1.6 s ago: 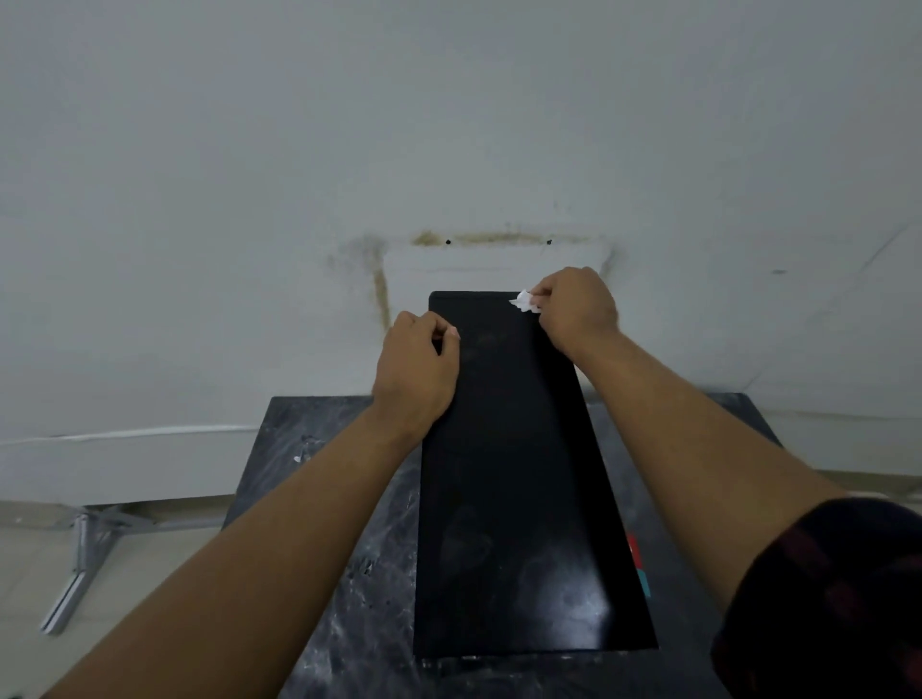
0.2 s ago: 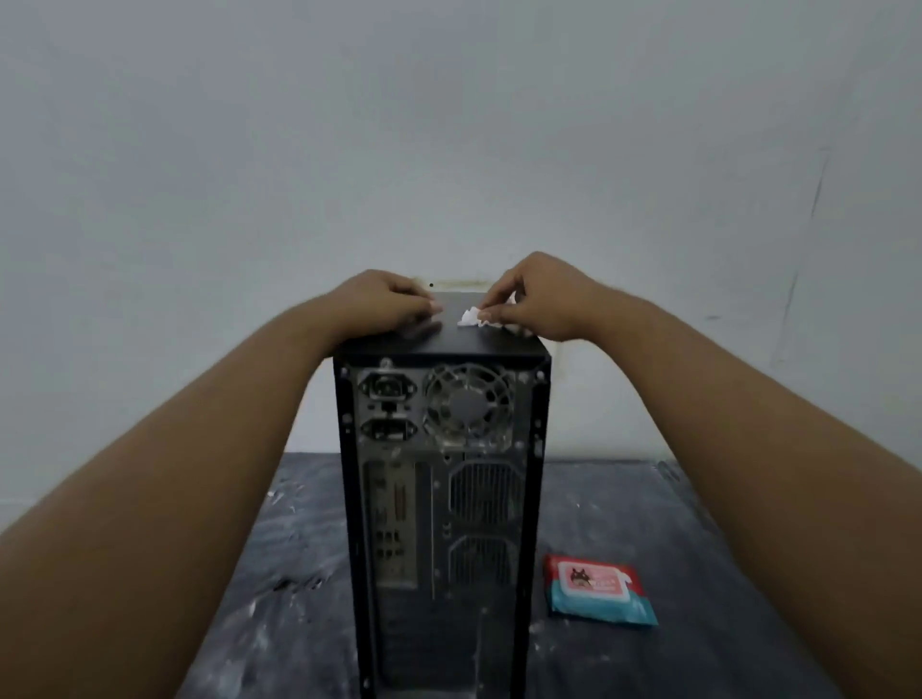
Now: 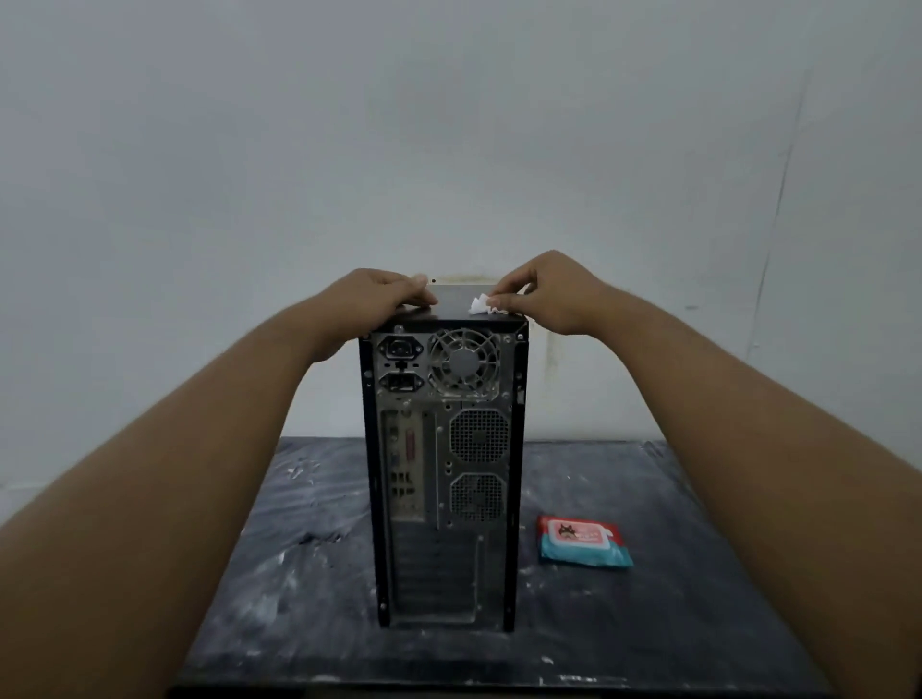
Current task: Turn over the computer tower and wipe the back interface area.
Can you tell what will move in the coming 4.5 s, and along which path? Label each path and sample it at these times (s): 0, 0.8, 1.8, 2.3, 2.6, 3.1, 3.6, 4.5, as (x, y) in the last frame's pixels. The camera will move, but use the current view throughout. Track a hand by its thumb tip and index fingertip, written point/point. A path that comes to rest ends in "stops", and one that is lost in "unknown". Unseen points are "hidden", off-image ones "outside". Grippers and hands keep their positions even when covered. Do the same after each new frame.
white wet wipe: (483, 306) (393, 318) (470, 316) (504, 317) (520, 353) (519, 382) (516, 430) (513, 481)
left hand: (428, 275)/(437, 305) (375, 369)/(363, 293) (407, 374)/(407, 320) (407, 375)/(405, 321) (406, 378)/(407, 319) (399, 385)/(405, 323) (402, 424)/(353, 356) (392, 503)/(365, 437)
right hand: (491, 301)/(490, 303) (396, 314)/(400, 306) (477, 320)/(485, 308) (513, 315)/(518, 309) (525, 355)/(535, 349) (523, 379)/(529, 374) (520, 436)/(525, 436) (520, 480)/(521, 486)

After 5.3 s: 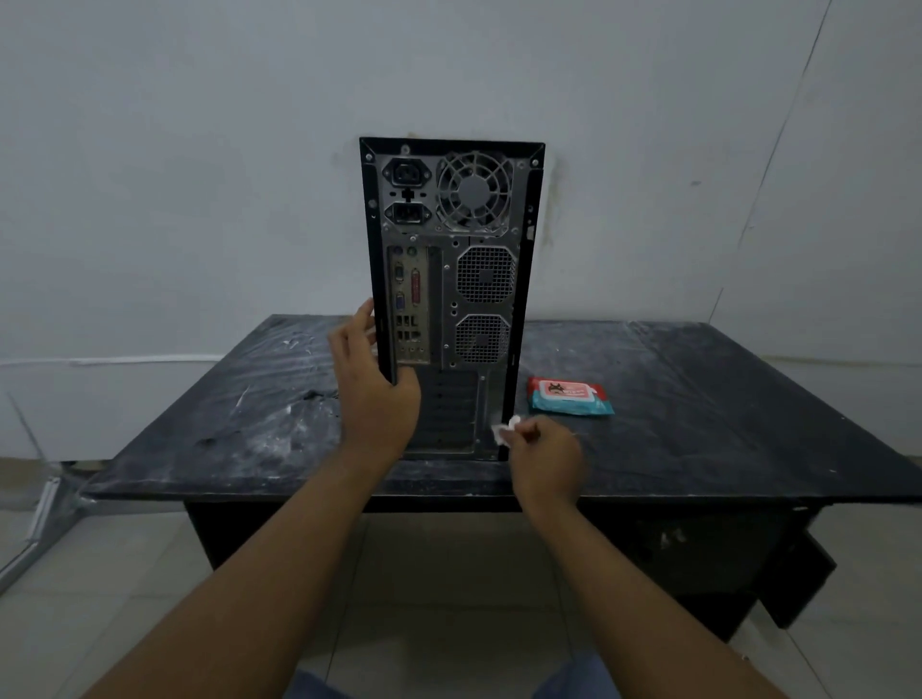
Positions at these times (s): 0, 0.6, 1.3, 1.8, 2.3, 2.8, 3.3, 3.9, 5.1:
white wet wipe: (504, 431) (504, 423) (525, 244) (452, 150) (445, 138) (400, 139) (360, 146) (377, 201) (387, 327)
left hand: (403, 364)/(375, 303) (402, 358)/(378, 308) (380, 225)/(369, 173) (445, 150)/(435, 109) (431, 127)/(420, 129) (388, 130)/(387, 125) (354, 139)/(358, 144) (369, 202)/(363, 198) (379, 324)/(372, 320)
right hand: (508, 431)/(512, 440) (507, 418)/(514, 426) (534, 236)/(538, 228) (465, 137)/(461, 122) (470, 144)/(467, 135) (430, 163)/(424, 125) (399, 188)/(425, 125) (397, 189)/(425, 124) (406, 197)/(422, 132)

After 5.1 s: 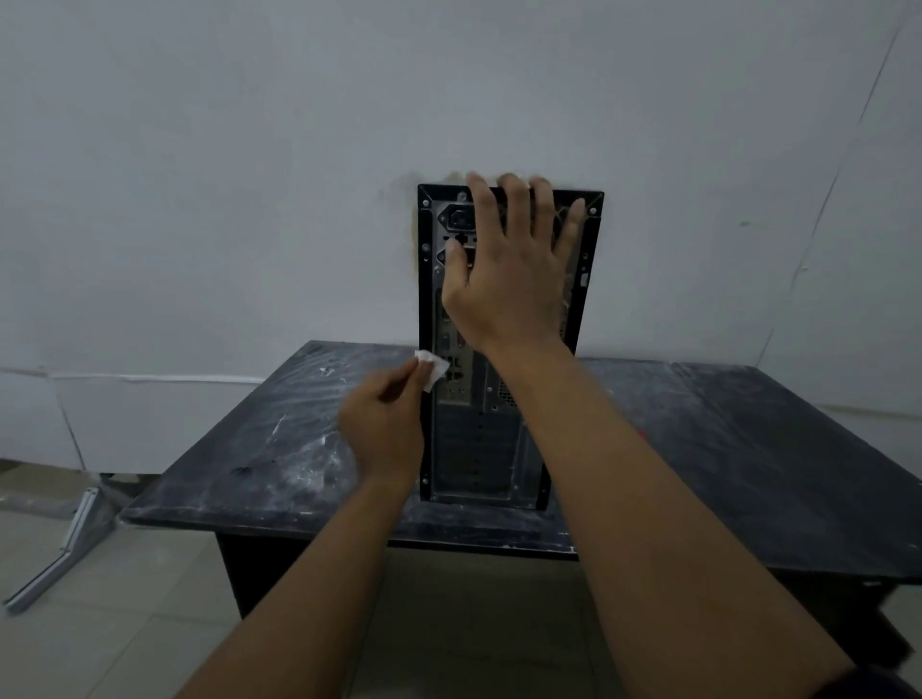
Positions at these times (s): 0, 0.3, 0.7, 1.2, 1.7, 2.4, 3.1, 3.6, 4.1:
white wet wipe: (432, 368) (430, 456) (430, 496) (427, 492) (463, 436) (454, 425) (456, 421) (504, 442) (507, 439)
left hand: (424, 365)/(417, 360) (422, 449)/(421, 442) (423, 493)/(424, 485) (419, 493)/(418, 484) (445, 430)/(455, 430) (431, 414)/(444, 416) (432, 408)/(445, 411) (492, 431)/(500, 441) (495, 432)/(504, 442)
right hand: (461, 242)/(480, 180) (494, 281)/(519, 195) (518, 457)/(593, 420) (526, 452)/(577, 427) (518, 450)/(554, 428) (517, 451)/(553, 429) (511, 453)/(553, 430) (520, 482)/(552, 432) (523, 484)/(551, 433)

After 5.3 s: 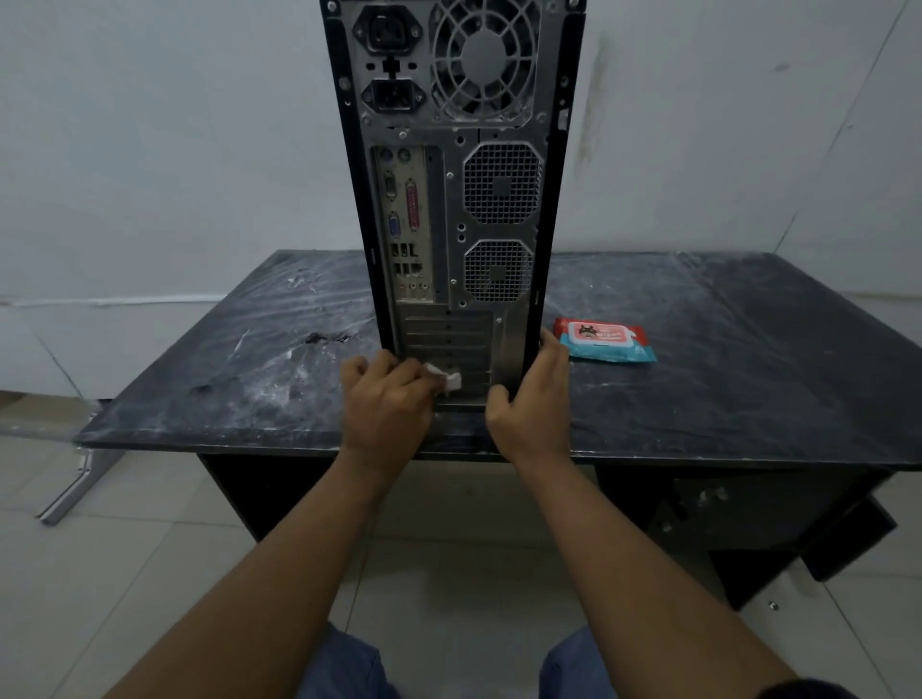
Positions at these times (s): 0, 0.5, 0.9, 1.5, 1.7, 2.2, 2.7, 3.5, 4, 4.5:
white wet wipe: (445, 379) (480, 383) (428, 389) (453, 390) (426, 367) (469, 282) (479, 195) (447, 76) outside (390, 9)
left hand: (422, 373)/(431, 380) (473, 392)/(469, 402) (421, 375)/(413, 396) (443, 390)/(437, 403) (416, 365)/(414, 374) (474, 308)/(481, 299) (400, 96)/outside (399, 106)/outside (362, 105)/outside (366, 111)/outside
right hand: (500, 387)/(533, 330) (501, 390)/(534, 332) (501, 387)/(533, 331) (502, 386)/(532, 332) (496, 382)/(540, 329) (488, 312)/(494, 279) (499, 187)/(508, 179) (467, 68)/(479, 67) outside (415, 4)/(423, 5)

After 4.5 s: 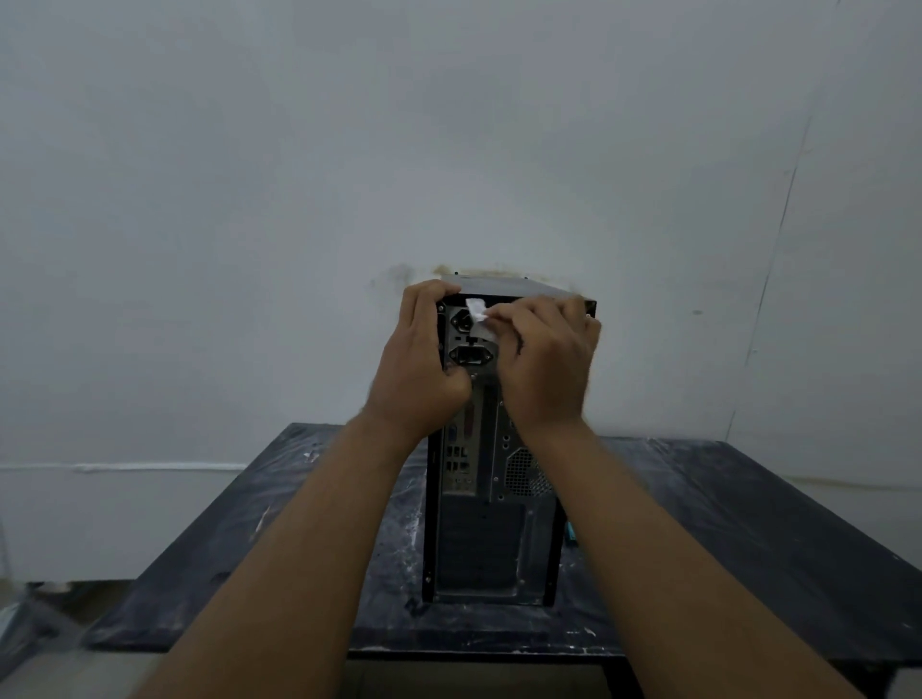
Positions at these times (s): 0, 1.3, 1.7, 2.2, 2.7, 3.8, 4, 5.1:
white wet wipe: (478, 314) (568, 318) (546, 439) (530, 547) (523, 592) (537, 581) (540, 559) (561, 561)
left hand: (454, 366)/(460, 296) (485, 358)/(479, 294) (476, 378)/(443, 315) (469, 556)/(420, 511) (478, 572)/(432, 518) (474, 577)/(431, 520) stops
right hand: (495, 314)/(498, 313) (591, 321)/(592, 322) (566, 447)/(565, 448) (554, 552)/(552, 554) (548, 592)/(542, 592) (549, 582)/(553, 582) (552, 562)/(556, 560) (570, 561)/(566, 553)

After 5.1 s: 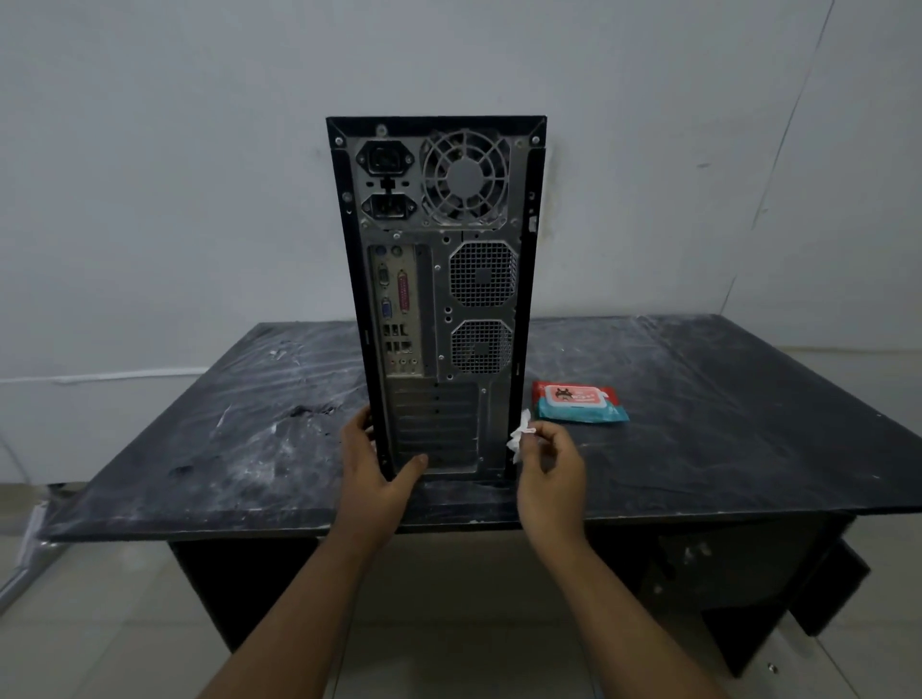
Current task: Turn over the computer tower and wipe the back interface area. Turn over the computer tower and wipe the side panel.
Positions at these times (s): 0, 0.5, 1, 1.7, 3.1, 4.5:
white wet wipe: (520, 435) (522, 434) (523, 382) (450, 389) (455, 318) (469, 272)
black computer tower: (439, 307) (439, 307) (443, 313) (391, 310) (374, 304) (355, 284)
left hand: (424, 455)/(380, 405) (409, 436)/(380, 399) (376, 430)/(373, 404) (333, 413)/(337, 392) (412, 339)/(392, 342) (221, 347)/(202, 325)
right hand: (529, 435)/(525, 427) (533, 438)/(531, 431) (537, 385)/(535, 380) (463, 391)/(464, 383) (466, 316)/(465, 312) (476, 270)/(474, 270)

